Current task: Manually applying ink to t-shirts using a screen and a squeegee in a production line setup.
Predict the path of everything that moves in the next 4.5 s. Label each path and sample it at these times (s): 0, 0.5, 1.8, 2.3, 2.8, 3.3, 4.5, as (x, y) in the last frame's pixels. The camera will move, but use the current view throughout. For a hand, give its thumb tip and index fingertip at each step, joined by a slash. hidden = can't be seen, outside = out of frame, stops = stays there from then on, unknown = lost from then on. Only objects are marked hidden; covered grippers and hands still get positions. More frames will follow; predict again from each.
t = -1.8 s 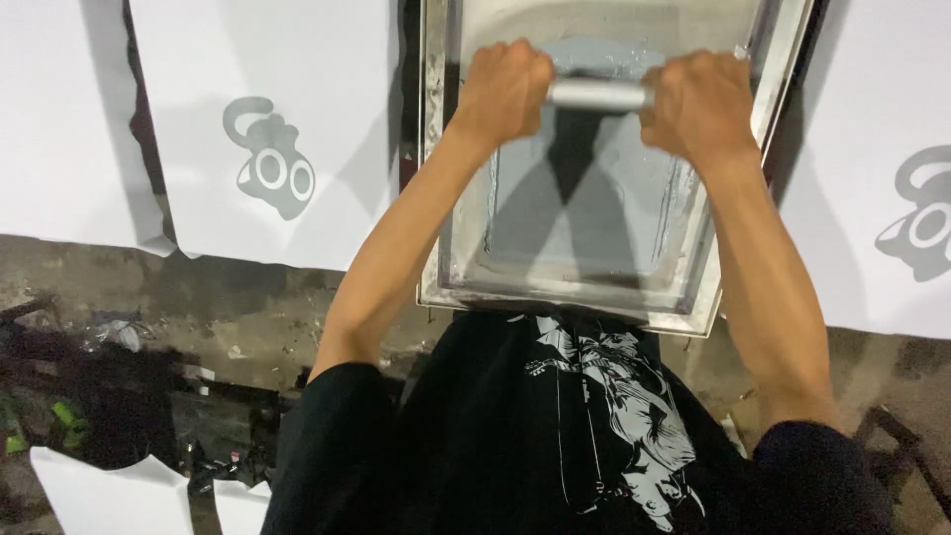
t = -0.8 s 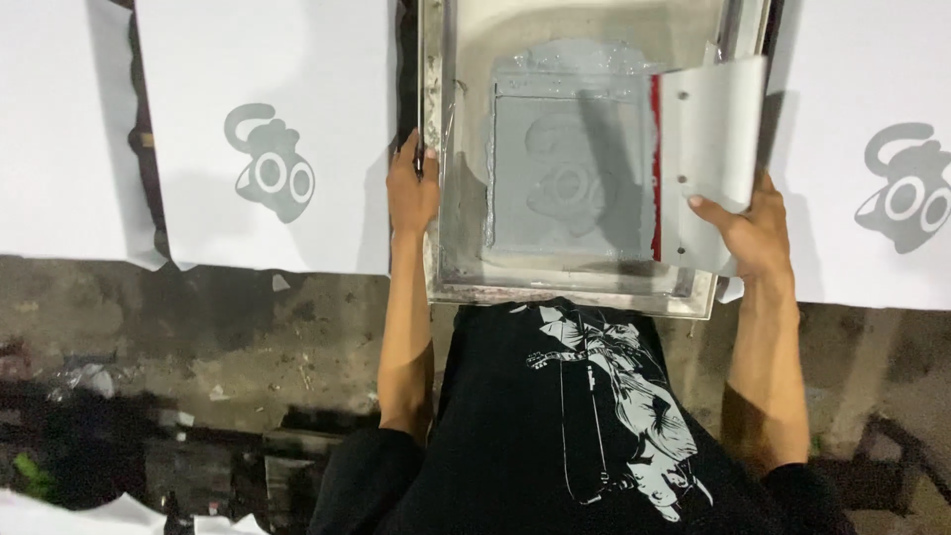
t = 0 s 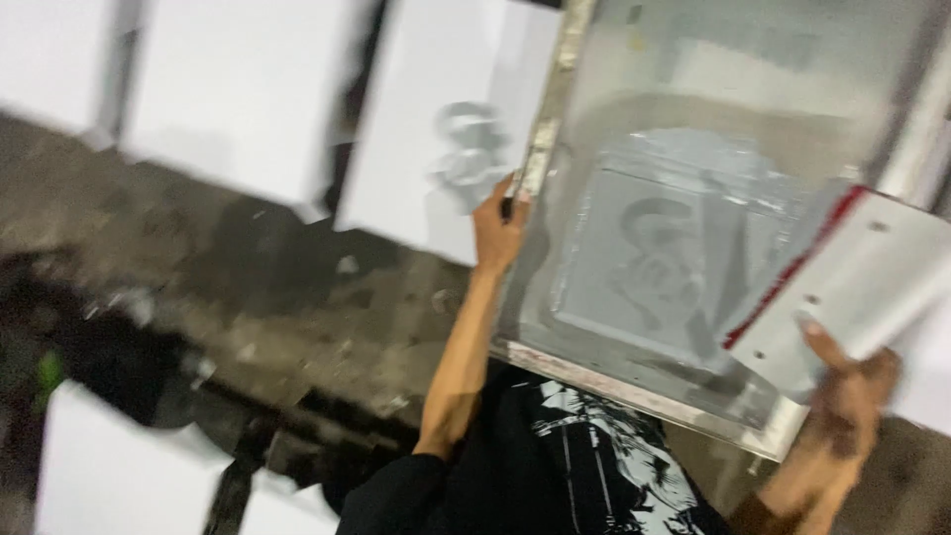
metal-framed printing screen: (698, 193) (760, 220) (746, 129) (750, 122) stops
aluminium squeegee with red blade: (840, 290) (886, 287) (867, 183) (811, 118) (739, 102) (699, 250) (685, 214)
left hand: (527, 195)/(517, 173) (594, 208)/(563, 181) (598, 140)/(569, 127) (585, 88)/(578, 75) (657, 105)/(673, 94) (653, 240)/(655, 236) (623, 215)/(632, 218)
right hand: (802, 321)/(856, 311) (867, 311)/(870, 292) (829, 217)/(836, 212) (824, 153)/(834, 154) (801, 112)/(800, 117) (737, 251)/(732, 252) (748, 221)/(744, 226)

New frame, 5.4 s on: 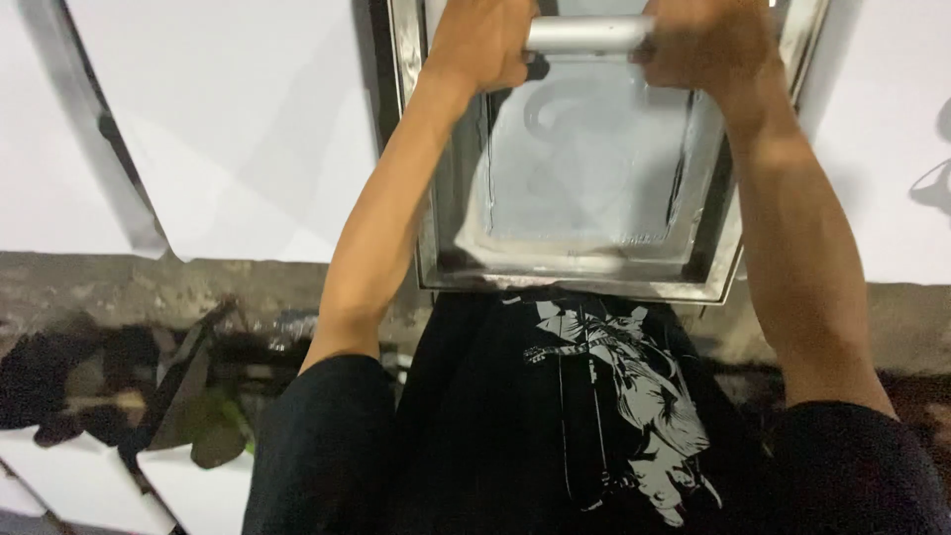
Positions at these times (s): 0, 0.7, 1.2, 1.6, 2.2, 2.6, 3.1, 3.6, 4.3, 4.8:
metal-framed printing screen: (594, 74) (594, 74) (594, 74) (594, 74) (594, 74) (594, 74) (594, 74) (594, 74) (552, 136) (325, 168)
aluminium squeegee with red blade: (588, 36) (575, 238) (593, 25) (589, 82) (572, 246) (593, 125) (593, 40) (674, 165) (699, 223) (463, 228)
left hand: (512, 58)/(511, 47) (512, 253)/(520, 239) (522, 50)/(526, 22) (498, 106)/(503, 97) (511, 260)/(517, 246) (521, 144)/(530, 136) (512, 67)/(521, 52) (419, 145)/(390, 105) (355, 148)/(351, 121) (188, 182)/(184, 157)
right hand: (661, 33)/(672, 32) (625, 220)/(640, 233) (651, 45)/(670, 27) unknown

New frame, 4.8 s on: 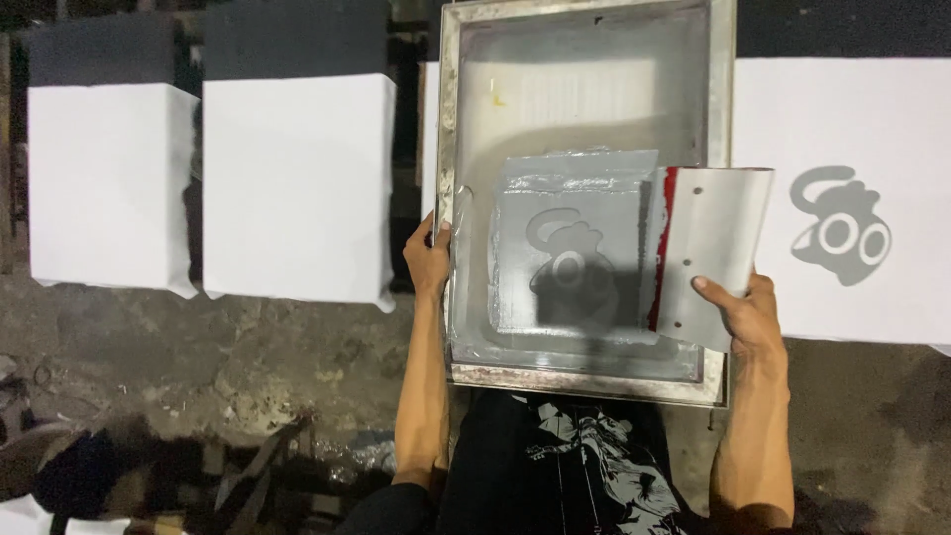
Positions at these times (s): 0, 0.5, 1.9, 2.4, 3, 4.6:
metal-framed printing screen: (585, 201) (631, 166) (660, 162) stops
aluminium squeegee with red blade: (709, 253) (745, 205) (634, 162) (646, 309) (638, 154) (644, 188)
left hand: (444, 221)/(433, 208) (495, 194)/(478, 184) (553, 168)/(571, 169) (595, 307)/(591, 303) (555, 168)/(569, 156) (585, 207)/(578, 176)
right hand: (693, 279)/(713, 262) (721, 231)/(735, 222) (684, 193)/(699, 170) (705, 292)/(703, 299) (683, 169)/(696, 161) unknown

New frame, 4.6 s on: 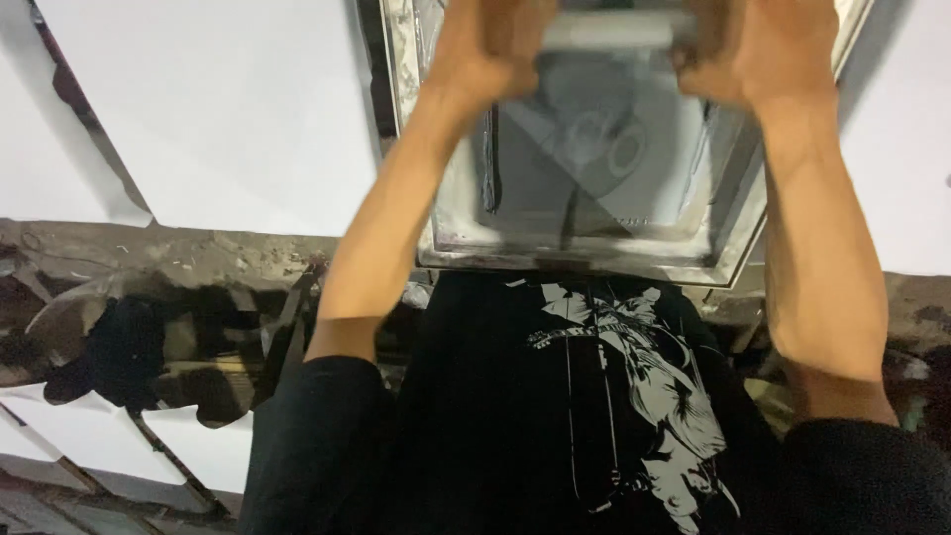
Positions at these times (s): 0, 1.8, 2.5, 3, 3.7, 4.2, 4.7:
metal-framed printing screen: (602, 56) (602, 56) (602, 56) (602, 56) (602, 56) (617, 22) (566, 100)
aluminium squeegee with red blade: (612, 30) outside (596, 188) outside (638, 80) (751, 67) (754, 142)
left hand: (526, 57)/(517, 4) (519, 8)/(518, 8) (533, 193)/(531, 189) outside (505, 45)/outside (409, 24)/(402, 12) (384, 88)/(401, 46)

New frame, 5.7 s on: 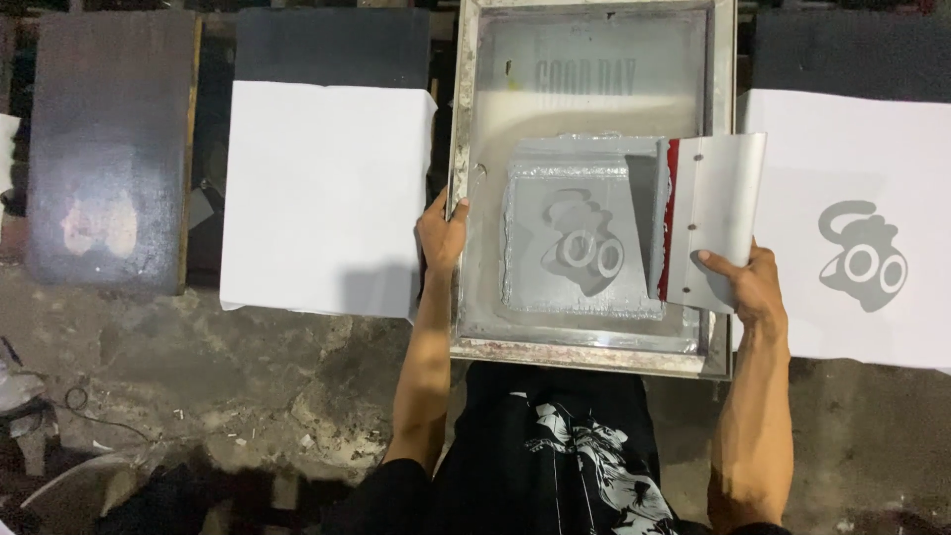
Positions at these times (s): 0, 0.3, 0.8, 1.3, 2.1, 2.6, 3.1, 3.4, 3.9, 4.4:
metal-framed printing screen: (591, 181) (586, 179) (581, 164) stops
aluminium squeegee with red blade: (709, 220) (700, 219) (622, 213) (589, 180) (636, 227) (598, 236) (596, 250) (595, 205) (556, 184) (521, 258)
left hand: (465, 200)/(451, 185) (459, 194)/(447, 179) (440, 198)/(431, 197) (511, 179)/(525, 178) (585, 188)/(595, 189) (538, 229)/(538, 232) (545, 295)/(545, 275) (537, 200)/(542, 202) (489, 197)/(502, 196) (501, 294)/(497, 291)
right hand: (684, 255)/(700, 248) (675, 254)/(691, 250) (652, 243)/(671, 221) (642, 199)/(629, 177) (642, 262)/(677, 285) (641, 244)/(624, 224) (641, 230)/(636, 235) (643, 220)/(644, 206) (618, 196)/(627, 186) (558, 208)/(575, 217)

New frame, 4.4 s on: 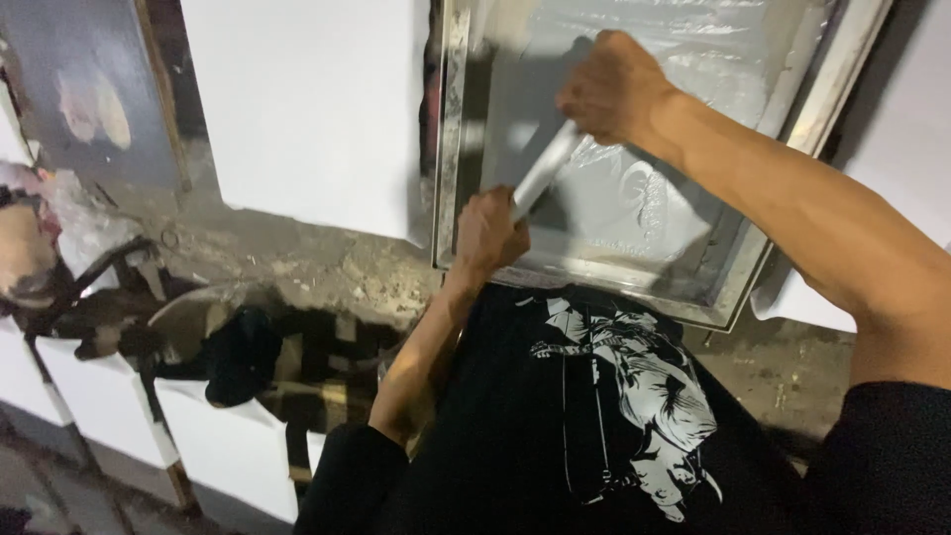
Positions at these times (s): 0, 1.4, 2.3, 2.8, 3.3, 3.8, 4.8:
aluminium squeegee with red blade: (547, 166) (591, 228) (633, 98) (631, 83) (596, 239) (652, 11) (636, 111)
left hand: (520, 205)/(518, 200) (531, 210)/(531, 209) (556, 90)/(562, 83) (547, 83)/(554, 80) (542, 220)/(542, 225) (553, 32)/(561, 27) (566, 114)/(565, 109)
right hand: (603, 100)/(620, 121) (646, 254)/(656, 248) (699, 126)/(702, 112) (691, 111)/(711, 101) (638, 263)/(657, 241) (712, 68)/(742, 45) (694, 150)/(720, 142)

